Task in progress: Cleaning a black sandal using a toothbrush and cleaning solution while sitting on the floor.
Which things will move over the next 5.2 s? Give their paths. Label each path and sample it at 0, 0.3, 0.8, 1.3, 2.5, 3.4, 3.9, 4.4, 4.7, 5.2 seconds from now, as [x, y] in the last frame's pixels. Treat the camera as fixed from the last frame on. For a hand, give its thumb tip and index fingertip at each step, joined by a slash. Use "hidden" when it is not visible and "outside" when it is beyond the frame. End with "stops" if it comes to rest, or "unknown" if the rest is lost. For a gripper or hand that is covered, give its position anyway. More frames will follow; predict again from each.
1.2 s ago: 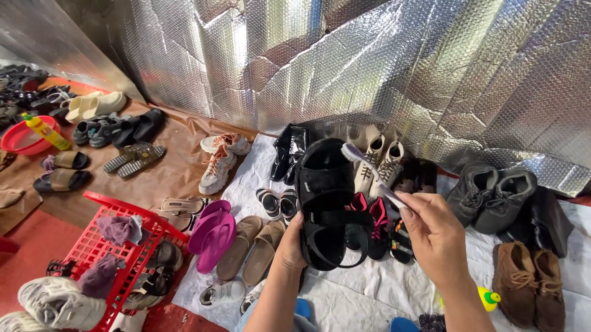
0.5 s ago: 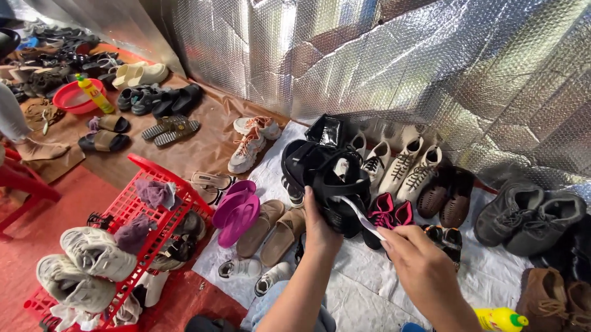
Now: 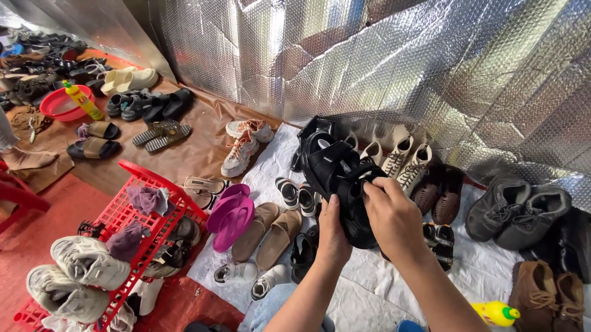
black sandal: [342, 187] [305, 179] [273, 175] [298, 180] [327, 188] [339, 178] [340, 180] [341, 182] [354, 191] [339, 196]
white and purple toothbrush: [349, 213] [343, 211] [401, 208] [383, 184] [387, 185] [374, 174] [355, 173] [386, 167] [389, 160] [379, 155]
left hand: [331, 192]/[331, 176] [291, 185]/[307, 171] [253, 179]/[274, 164] [277, 190]/[298, 179] [300, 187]/[340, 180] [353, 201]/[335, 179] [351, 200]/[335, 181] [347, 202]/[335, 176] [353, 212]/[340, 178] [324, 202]/[330, 189]
right hand: [367, 192]/[365, 187] [365, 231]/[358, 216] [425, 249]/[422, 225] [404, 219]/[399, 197] [401, 224]/[398, 205] [394, 211]/[394, 193] [379, 208]/[377, 191] [421, 196]/[416, 176] [429, 171]/[416, 163] [403, 185]/[395, 173]

